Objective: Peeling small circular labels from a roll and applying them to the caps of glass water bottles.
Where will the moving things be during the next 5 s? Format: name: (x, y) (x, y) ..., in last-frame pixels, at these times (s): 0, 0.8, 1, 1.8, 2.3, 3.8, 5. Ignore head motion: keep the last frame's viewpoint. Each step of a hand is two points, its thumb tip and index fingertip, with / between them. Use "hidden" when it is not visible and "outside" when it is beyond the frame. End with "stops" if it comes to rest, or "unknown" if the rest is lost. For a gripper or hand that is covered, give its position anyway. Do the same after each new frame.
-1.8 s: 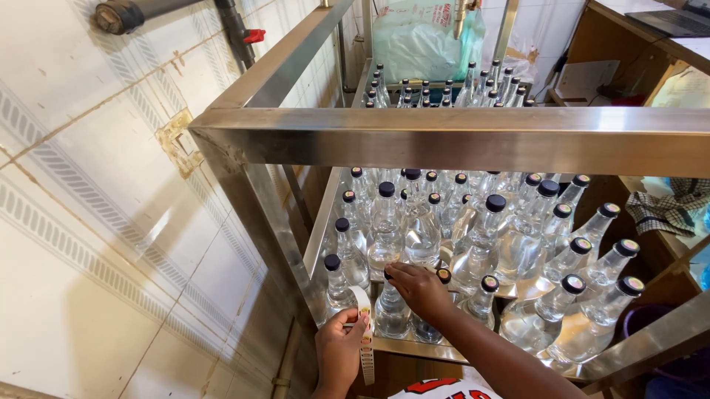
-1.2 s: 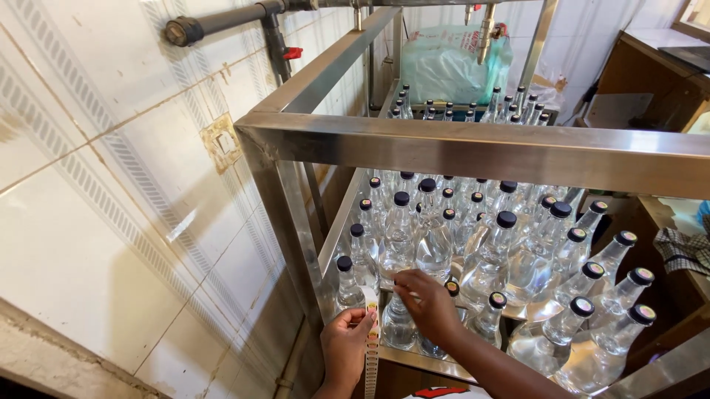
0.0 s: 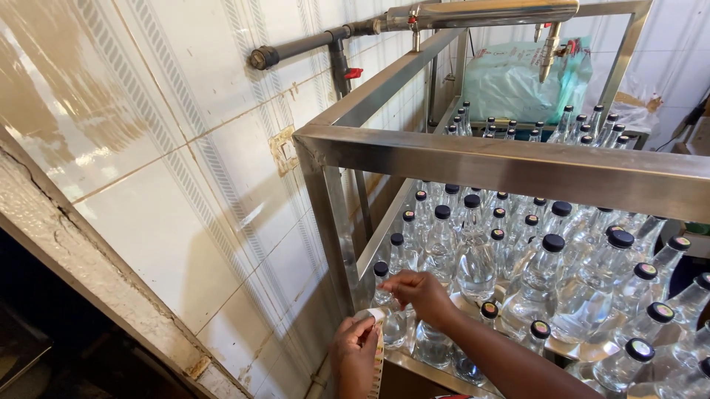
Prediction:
white strip of round labels: (378, 344) (376, 337) (371, 330) (380, 337) (381, 336) (425, 304) (420, 267)
left hand: (377, 327)/(378, 319) (376, 329)/(376, 325) (368, 316)/(365, 305) (386, 323)/(387, 308) (386, 330)/(387, 323) (430, 287)/(426, 276) (421, 248)/(422, 250)
right hand: (388, 285)/(382, 290) (382, 284)/(373, 268) (388, 276)/(384, 258) (389, 299)/(385, 307) (397, 247)/(399, 228) (432, 267)/(423, 273) (453, 214)/(454, 202)

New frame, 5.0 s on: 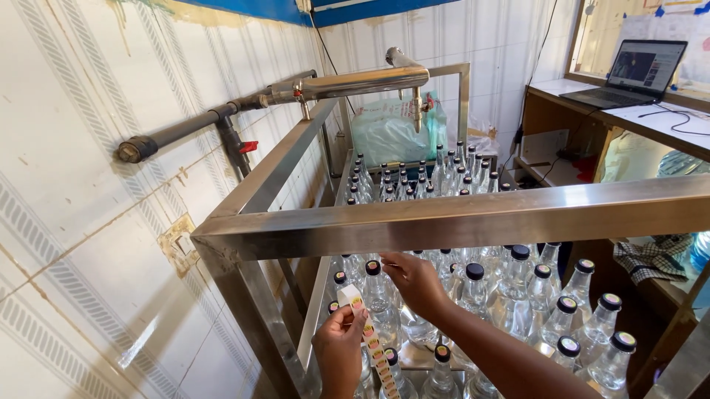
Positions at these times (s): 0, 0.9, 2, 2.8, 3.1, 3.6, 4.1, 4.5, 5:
white strip of round labels: (368, 332) (377, 313) (377, 337) (383, 345) (384, 345) (387, 340) (395, 340) (407, 356) (440, 356)
left hand: (363, 312)/(364, 313) (378, 321)/(384, 306) (371, 313)/(369, 308) (380, 320)/(378, 309) (382, 323)/(379, 316) (383, 323)/(380, 317) (387, 314)/(387, 309) (428, 322)/(425, 305) (440, 319)/(440, 312)
right hand: (384, 266)/(381, 254) (397, 257)/(400, 266) (396, 261)/(407, 276) (391, 255)/(394, 269) (385, 248)/(387, 260) (383, 242)/(386, 253) (390, 241)/(393, 252) (419, 309)/(413, 297) (446, 312)/(435, 308)

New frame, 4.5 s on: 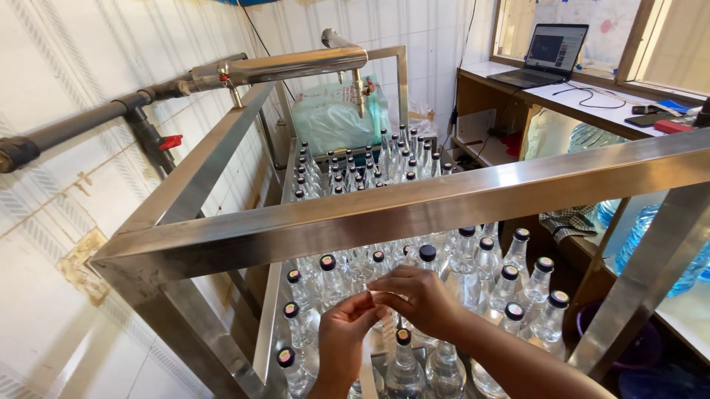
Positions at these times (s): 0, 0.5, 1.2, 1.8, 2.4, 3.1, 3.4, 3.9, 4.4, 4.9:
white strip of round labels: (368, 346) (400, 340) (403, 327) (414, 323) (418, 326) (417, 327) (414, 318) (413, 316) (417, 315) (431, 323)
left hand: (386, 309)/(382, 292) (397, 304)/(397, 296) (402, 305)/(404, 299) (402, 297)/(412, 299) (422, 298)/(417, 294) (419, 297)/(415, 290) (417, 300)/(416, 290) (409, 298)/(407, 293) (412, 295)/(411, 290) (412, 286)/(415, 291)
right hand: (376, 297)/(369, 286) (402, 297)/(392, 294) (430, 251)/(422, 245) (424, 262)/(420, 249) (418, 300)/(411, 280) (416, 294)/(408, 286) (421, 265)/(421, 270) (424, 235)/(435, 238) (421, 241)/(434, 225) (414, 297)/(409, 279)

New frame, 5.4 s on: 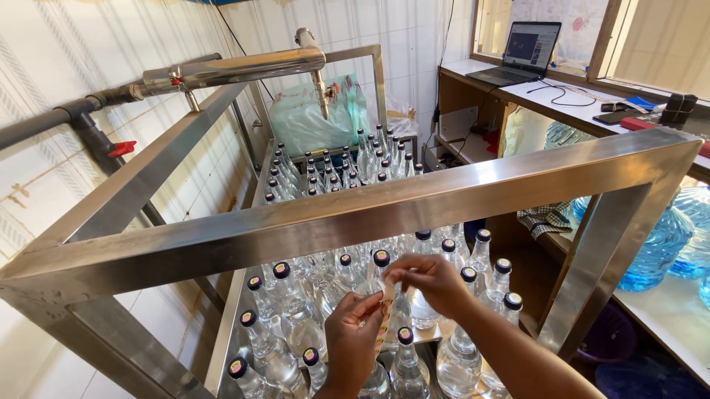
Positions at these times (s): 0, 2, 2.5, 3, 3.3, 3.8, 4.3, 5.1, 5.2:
white strip of round labels: (384, 316) (429, 393) outside outside outside (612, 182) (518, 133) (474, 118) (475, 115)
left hand: (387, 307)/(384, 292) (428, 384)/(421, 371) outside (687, 381)/(681, 370) outside (579, 147)/(573, 146) (495, 109)/(491, 111) (476, 113)/(468, 110) (475, 116)/(465, 108)

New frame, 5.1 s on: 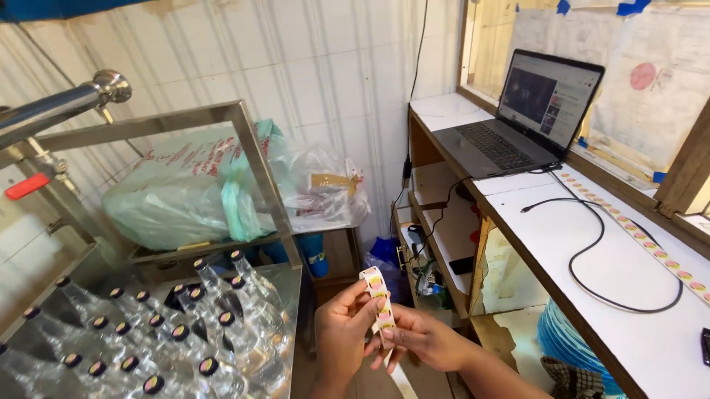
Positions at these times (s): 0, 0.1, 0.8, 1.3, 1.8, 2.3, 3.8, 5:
white strip of round labels: (380, 305) (382, 295) (403, 277) (426, 271) (419, 285) (442, 293) outside outside
small black phone with rubber band: (706, 347) (706, 347) (706, 347) (706, 347) (706, 347) (706, 347) (706, 347) (524, 258)
left hand: (382, 298)/(375, 276) (385, 295)/(371, 266) (409, 276)/(410, 269) (428, 294)/(424, 263) (423, 278)/(422, 274) (443, 295)/(440, 300) (535, 291)/(541, 286) (518, 249)/(519, 268)
right hand: (383, 327)/(364, 318) (390, 314)/(374, 309) (404, 302)/(410, 306) (423, 274)/(425, 277) (415, 300)/(422, 302) (423, 311)/(433, 262) (680, 251)/(669, 250) (574, 334)/(581, 343)

